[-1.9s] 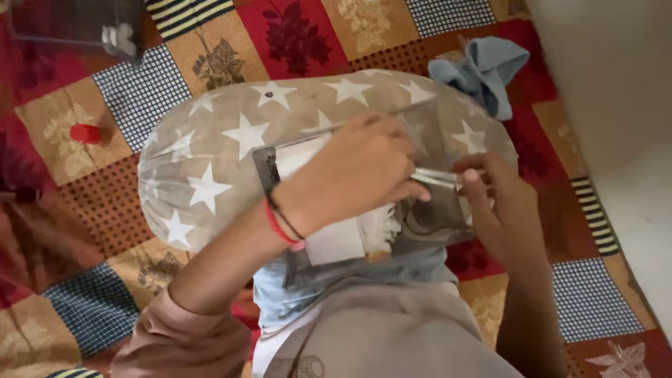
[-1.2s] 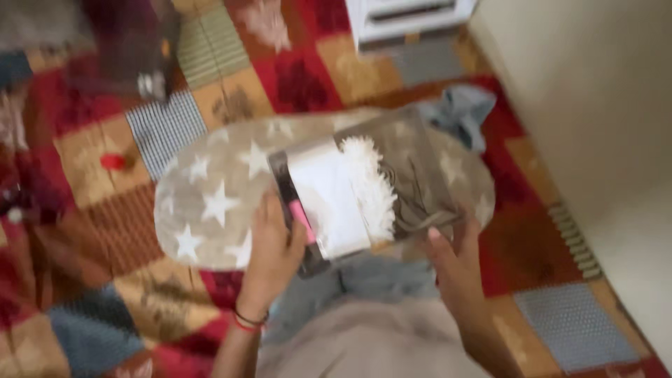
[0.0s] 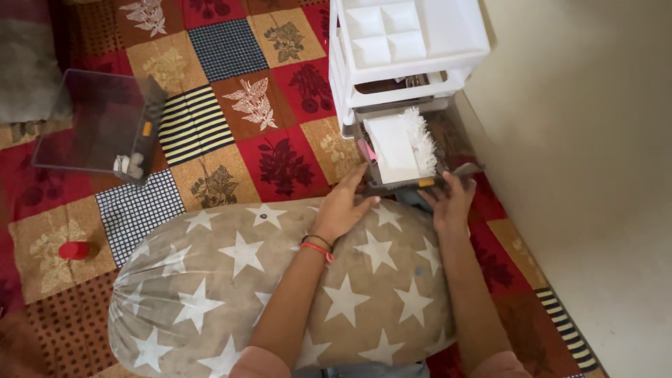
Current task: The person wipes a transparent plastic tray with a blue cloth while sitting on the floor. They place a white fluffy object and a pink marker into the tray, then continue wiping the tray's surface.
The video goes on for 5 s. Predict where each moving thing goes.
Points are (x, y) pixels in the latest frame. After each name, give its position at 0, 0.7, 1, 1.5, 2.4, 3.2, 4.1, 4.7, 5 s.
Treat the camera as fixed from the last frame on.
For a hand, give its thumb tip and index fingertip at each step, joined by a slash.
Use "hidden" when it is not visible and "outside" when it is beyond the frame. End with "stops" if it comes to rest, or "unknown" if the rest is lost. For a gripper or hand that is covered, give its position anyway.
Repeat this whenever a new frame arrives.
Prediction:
transparent drawer with white and pink contents: (414, 148) (412, 148) (411, 147) (412, 138) (402, 114) (400, 104) (398, 94) stops
light blue cloth: (420, 202) (420, 202) (420, 202) (420, 202) (420, 202) (420, 202) (420, 202) (420, 202) (432, 191)
left hand: (376, 200)/(363, 163) (378, 203)/(362, 163) (381, 204)/(361, 162) (378, 186)/(359, 143) (361, 175)/(347, 146) (368, 177)/(354, 148) (347, 186)/(334, 195) stops
right hand: (444, 177)/(464, 172) (441, 181)/(460, 174) (441, 177)/(464, 171) (444, 163)/(467, 164) (420, 126)/(437, 120) (411, 101)/(436, 108) (339, 148)/(362, 107) (355, 143)/(374, 106) (407, 184)/(439, 162)

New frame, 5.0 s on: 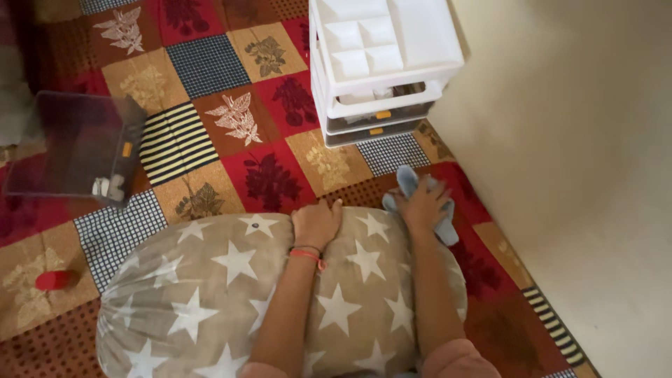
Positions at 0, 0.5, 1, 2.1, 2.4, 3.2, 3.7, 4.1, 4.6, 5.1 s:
transparent drawer tray with orange handle: (77, 147) (77, 147) (77, 147) (266, 191) (282, 224) (295, 223) (305, 245) (321, 259) (333, 267) (335, 315)
light blue cloth: (422, 205) (327, 177) (267, 175) (310, 273) (327, 311) (333, 318) (374, 322) (312, 364) (288, 289) (480, 267)
small white clip: (108, 187) (108, 187) (108, 187) (238, 259) (252, 314) (60, 320) (152, 278) stops
left hand: (339, 202)/(325, 211) (339, 207)/(327, 218) (210, 189)/(164, 173) (260, 285)/(245, 277) (260, 277)/(253, 255) (125, 285)/(73, 290) (261, 267)/(232, 242) (288, 278)/(230, 247) (298, 295)/(241, 255) (340, 360)/(325, 325)
right hand: (397, 197)/(427, 174) (352, 153)/(351, 138) (307, 155)/(302, 146) (334, 211)/(326, 212) (333, 248)/(324, 244) (344, 240)/(335, 236) (381, 246)/(372, 242) (346, 293)/(333, 256) (325, 261)/(320, 244) (440, 245)/(436, 231)

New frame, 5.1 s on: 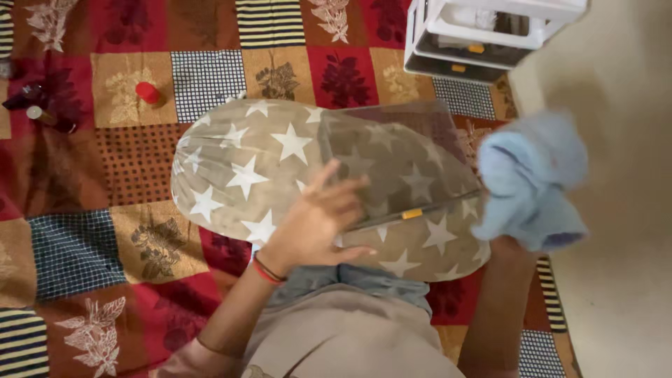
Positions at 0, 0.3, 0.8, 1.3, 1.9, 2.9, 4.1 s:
transparent drawer tray with orange handle: (399, 166) (458, 154) (411, 191) (411, 188) (455, 151) (410, 178) (393, 151)
light blue cloth: (532, 181) (596, 229) (357, 186) (351, 193) (583, 195) (494, 152) (479, 164)
left hand: (368, 237)/(365, 203) (368, 182)/(360, 207) (327, 172)/(331, 181) (311, 172)/(328, 167) (362, 182)/(354, 192) (374, 217)/(349, 223) (372, 201)/(362, 204)
right hand: (478, 185)/(477, 173) (492, 196)/(500, 187) (364, 207)/(375, 197) (363, 209)/(371, 195) (468, 162)/(488, 143) (481, 130)/(487, 138) (446, 142)/(463, 137)

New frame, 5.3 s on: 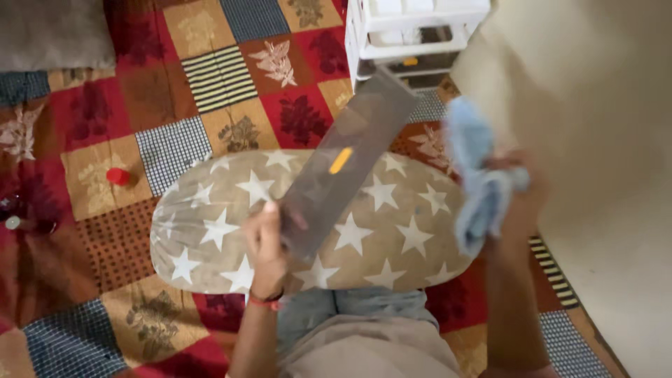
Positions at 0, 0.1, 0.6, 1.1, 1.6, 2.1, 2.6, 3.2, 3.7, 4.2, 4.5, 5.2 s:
transparent drawer tray with orange handle: (346, 163) (353, 169) (361, 178) (367, 173) (351, 145) (356, 182) (357, 188) (363, 153) (320, 160) (379, 199) (380, 205) (394, 208)
light blue cloth: (478, 178) (488, 159) (374, 171) (432, 131) (383, 143) (412, 141) (433, 139) (332, 195) (372, 248) (387, 194) (399, 196) (386, 218)
left hand: (282, 203)/(307, 225) (289, 208)/(307, 230) (315, 209)/(307, 233) (305, 209)/(303, 231) (332, 220)/(323, 187) (352, 230)/(338, 242) (375, 242)/(343, 248) (316, 223)/(318, 227) (197, 188)/(242, 181) (329, 224)/(322, 239) (353, 227)/(337, 243) (339, 226)/(329, 240)
right hand: (426, 177)/(435, 179) (423, 170)/(433, 173) (382, 169)/(389, 169) (454, 102)/(458, 104) (380, 166)/(381, 146) (406, 153)/(414, 142) (423, 122)/(433, 128) (319, 186)/(339, 182) (381, 229)/(382, 227) (379, 179)/(390, 186) (384, 189)/(394, 198) (379, 226)/(391, 236)

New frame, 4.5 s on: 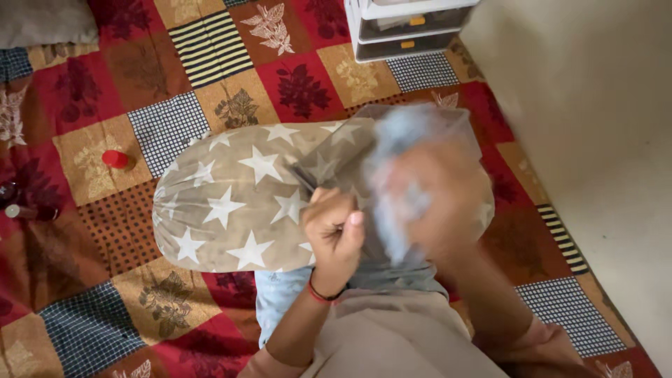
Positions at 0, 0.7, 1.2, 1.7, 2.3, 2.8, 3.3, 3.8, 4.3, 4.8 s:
transparent drawer tray with orange handle: (383, 184) (398, 186) (361, 181) (369, 158) (392, 169) (398, 175) (397, 166) (383, 178) (411, 158) (414, 161)
light blue cloth: (404, 173) (391, 197) (446, 151) (434, 146) (481, 149) (480, 121) (470, 108) (425, 141) (360, 192) (338, 219)
left hand: (357, 209)/(341, 226) (342, 208)/(332, 224) (236, 214)/(280, 223) (316, 189)/(319, 185) (321, 182)/(314, 200) (364, 202)/(344, 213) (360, 196)/(341, 209) (341, 189)/(330, 205) (335, 190)/(326, 210) (333, 177)/(330, 201)
right hand: (388, 167)/(399, 176) (384, 206)/(397, 215) (479, 130)/(479, 123) (448, 130)/(445, 139) (521, 128)/(541, 126) (485, 100)/(489, 107) (472, 89)/(476, 99) (424, 136)/(429, 133) (363, 201)/(374, 201) (342, 209)/(342, 199)

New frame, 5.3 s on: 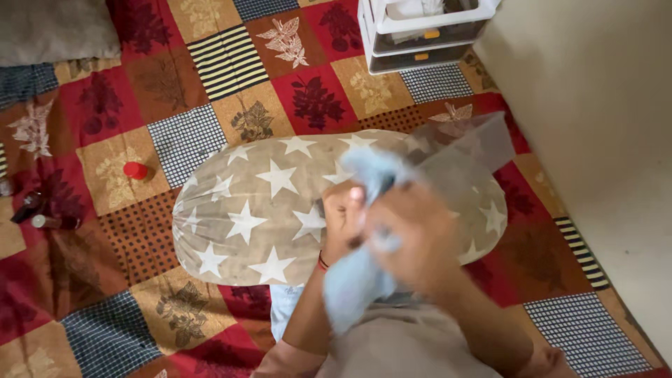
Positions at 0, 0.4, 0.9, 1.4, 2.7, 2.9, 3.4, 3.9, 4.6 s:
transparent drawer tray with orange handle: (436, 173) (402, 183) (405, 181) (400, 184) (399, 184) (428, 175) (404, 187) (403, 183) (402, 189)
light blue cloth: (365, 231) (443, 137) (462, 137) (461, 139) (459, 146) (370, 228) (446, 164) (476, 139) (441, 173)
left hand: (355, 191)/(354, 215) (339, 193)/(358, 191) (342, 197)/(360, 201) (340, 199)/(358, 202) (351, 192)/(363, 208) (351, 190)/(367, 207) (349, 197)/(369, 202) (350, 190)/(362, 206) (349, 200)/(367, 212)
right hand: (377, 223)/(381, 225) (443, 116)/(450, 117) (467, 98)/(475, 111) (459, 114)/(470, 122) (466, 107)/(471, 119) (379, 226)/(389, 226) (451, 137)/(458, 143) (488, 101)/(493, 104) (447, 149)/(455, 153)

